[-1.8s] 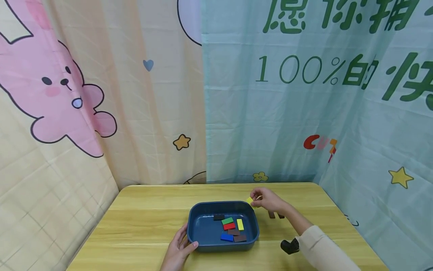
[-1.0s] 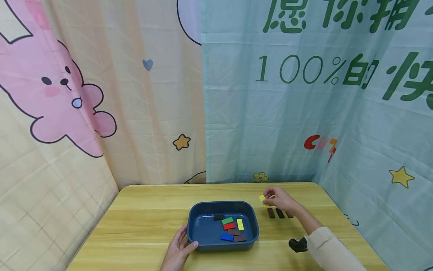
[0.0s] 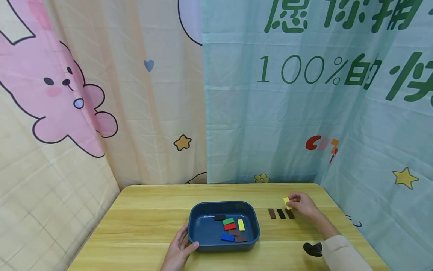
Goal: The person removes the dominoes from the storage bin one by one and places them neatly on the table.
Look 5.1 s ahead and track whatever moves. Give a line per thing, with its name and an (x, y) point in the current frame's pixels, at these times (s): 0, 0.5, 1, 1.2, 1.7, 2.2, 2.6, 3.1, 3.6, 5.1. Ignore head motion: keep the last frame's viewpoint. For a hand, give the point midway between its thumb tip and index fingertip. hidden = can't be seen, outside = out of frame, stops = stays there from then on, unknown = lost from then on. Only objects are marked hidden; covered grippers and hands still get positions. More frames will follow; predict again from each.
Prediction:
yellow domino: (287, 202) (296, 208) (298, 212) stops
right hand: (288, 203) (296, 207) (299, 212) (299, 212) (297, 206) (282, 202) (271, 199) (259, 199) (248, 201) (219, 218)

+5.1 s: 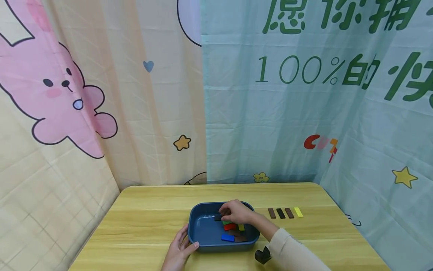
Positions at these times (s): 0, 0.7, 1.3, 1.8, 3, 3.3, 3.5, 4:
black domino: (219, 218) (219, 218) (219, 219) (219, 219) (236, 206) (240, 205) (245, 204) (252, 206)
right hand: (218, 218) (217, 219) (216, 221) (217, 220) (233, 211) (238, 210) (242, 210) (252, 208)

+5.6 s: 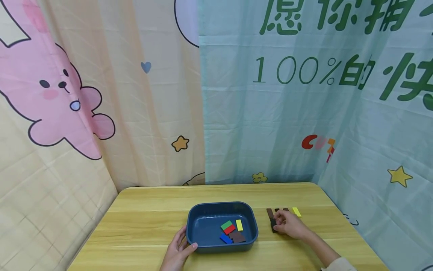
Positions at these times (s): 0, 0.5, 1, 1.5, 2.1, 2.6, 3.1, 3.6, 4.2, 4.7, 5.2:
right hand: (273, 227) (275, 228) (272, 223) (265, 215) (254, 209) (240, 208) (228, 217) (224, 227) (222, 229) (222, 227) (225, 220)

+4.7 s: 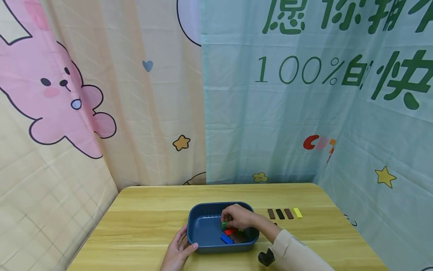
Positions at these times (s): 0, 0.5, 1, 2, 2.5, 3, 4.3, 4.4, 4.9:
green domino: (225, 224) (227, 218) (237, 211) (259, 211) (269, 216) (279, 222) (286, 231) stops
right hand: (223, 226) (226, 220) (236, 214) (257, 211) (268, 216) (279, 222) (287, 223) (286, 221) (278, 217)

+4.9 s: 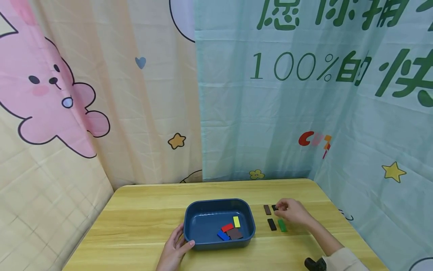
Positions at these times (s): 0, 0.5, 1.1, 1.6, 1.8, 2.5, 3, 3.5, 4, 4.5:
blue domino: (223, 236) (223, 236) (223, 236) (223, 236) (223, 236) (221, 235) (222, 235) (222, 229) (222, 220) (228, 218)
right hand: (275, 213) (267, 211) (249, 209) (236, 214) (231, 216) (218, 233) (220, 237) (219, 230) (219, 220) (225, 217)

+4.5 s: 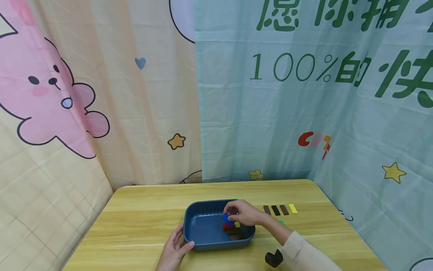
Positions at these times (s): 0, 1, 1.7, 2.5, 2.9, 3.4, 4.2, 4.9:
blue domino: (227, 219) (241, 214) (257, 211) (275, 214) (285, 221) (291, 224) (292, 228) (292, 228)
right hand: (224, 218) (238, 213) (253, 209) (272, 212) (283, 219) (289, 223) (289, 223) (275, 215)

